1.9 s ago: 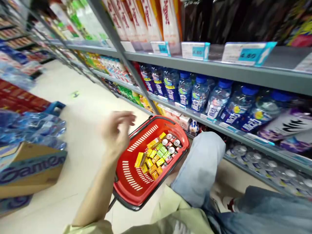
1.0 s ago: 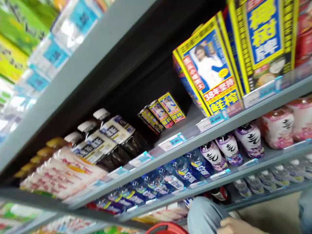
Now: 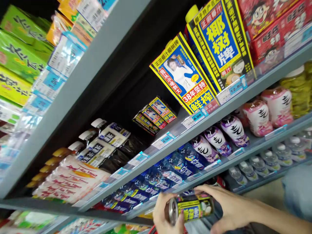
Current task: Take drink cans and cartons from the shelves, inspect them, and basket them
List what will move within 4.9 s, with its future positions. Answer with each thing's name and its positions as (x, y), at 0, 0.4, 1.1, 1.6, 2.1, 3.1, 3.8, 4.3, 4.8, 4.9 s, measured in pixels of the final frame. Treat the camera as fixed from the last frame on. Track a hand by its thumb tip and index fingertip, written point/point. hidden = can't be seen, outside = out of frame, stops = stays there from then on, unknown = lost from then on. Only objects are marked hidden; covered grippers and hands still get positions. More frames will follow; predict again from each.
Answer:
yellow and black coconut juice can: (192, 208) (236, 171) (239, 165) (237, 172) (236, 172) (238, 176) (237, 175) (232, 174) (235, 175) (235, 174)
left hand: (181, 208)/(176, 198) (227, 165)/(229, 148) (226, 155)/(240, 149) (222, 162)/(234, 157) (232, 165)/(229, 160) (220, 158)/(232, 159) stops
right hand: outside/(197, 191) (232, 174)/(228, 173) unknown

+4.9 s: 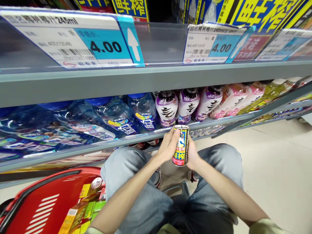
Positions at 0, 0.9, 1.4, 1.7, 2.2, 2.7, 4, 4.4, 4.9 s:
left hand: (179, 129)/(184, 134) (183, 131)/(184, 131) (176, 128)/(183, 133) (175, 128)/(180, 144) (173, 126)/(184, 136) (173, 126)/(181, 140) (173, 126)/(177, 144) (172, 126)/(180, 142) (170, 126)/(184, 134)
right hand: (183, 133)/(176, 139) (183, 133)/(177, 138) (183, 131)/(173, 141) (185, 130)/(172, 143) (185, 130)/(172, 137) (185, 129)/(172, 137) (185, 130)/(172, 137) (185, 129)/(171, 137) (184, 134)/(170, 142)

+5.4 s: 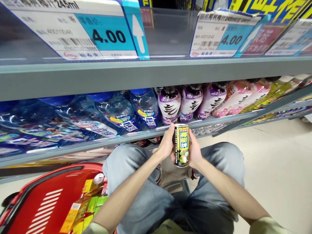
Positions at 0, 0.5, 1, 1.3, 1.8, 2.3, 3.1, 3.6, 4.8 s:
left hand: (175, 123)/(187, 135) (173, 123)/(187, 134) (173, 123)/(187, 133) (172, 123)/(184, 126) (175, 128)/(183, 125) (171, 126)/(182, 123) stops
right hand: (187, 129)/(174, 138) (187, 133)/(174, 136) (186, 134)/(174, 136) (186, 135)/(174, 136) (185, 135)/(174, 137) (184, 136)/(173, 136) stops

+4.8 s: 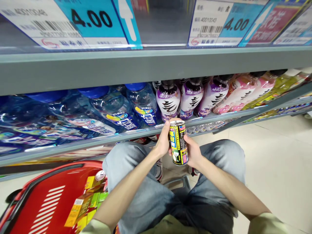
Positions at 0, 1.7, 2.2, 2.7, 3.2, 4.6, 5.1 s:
left hand: (168, 120)/(182, 119) (168, 119)/(183, 120) (168, 119)/(182, 123) (169, 122)/(183, 123) (178, 125)/(184, 123) (181, 126)/(184, 124) (180, 125)/(182, 125)
right hand: (184, 135)/(173, 138) (183, 128)/(173, 131) (185, 129)/(173, 130) (183, 129)/(173, 131) (185, 129)/(175, 132) (184, 131)/(177, 131) (182, 129)/(172, 133)

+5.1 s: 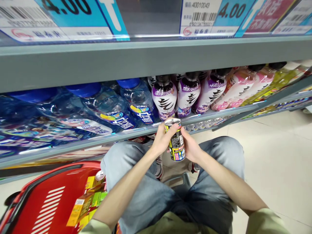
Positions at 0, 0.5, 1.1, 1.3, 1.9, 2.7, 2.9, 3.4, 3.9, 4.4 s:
yellow and black coconut juice can: (175, 140) (177, 144) (177, 144) (178, 144) (181, 144) (179, 146) (179, 146) (179, 147) (178, 145) (177, 144)
left hand: (178, 123)/(180, 123) (182, 126)/(183, 127) (174, 122)/(180, 125) (177, 122)/(181, 125) (179, 123)/(183, 123) (174, 121)/(183, 123) (173, 120)/(183, 123) (171, 120)/(182, 123) (168, 118)/(180, 122) (165, 117)/(180, 121)
right hand: (179, 128)/(170, 132) (183, 125)/(169, 141) (183, 127)/(169, 144) (185, 126)/(170, 144) (185, 125)/(172, 141) (185, 126)/(171, 145) (184, 126)/(171, 144) stops

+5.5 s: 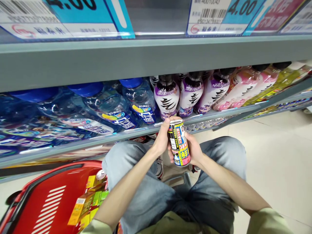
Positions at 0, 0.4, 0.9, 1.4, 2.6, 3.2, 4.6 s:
yellow and black coconut juice can: (179, 142) (180, 142) (178, 143) (179, 143) (177, 144) (177, 144) (106, 229)
left hand: (167, 117)/(182, 121) (168, 118)/(182, 120) (172, 121)/(182, 121) (171, 119)/(182, 121) (170, 118)/(182, 122) (170, 119)/(182, 122) outside/(95, 185)
right hand: (183, 133)/(172, 142) (183, 134)/(173, 143) (178, 140)/(172, 141) (183, 129)/(171, 136) (184, 134)/(171, 141) (183, 133)/(170, 139) unknown

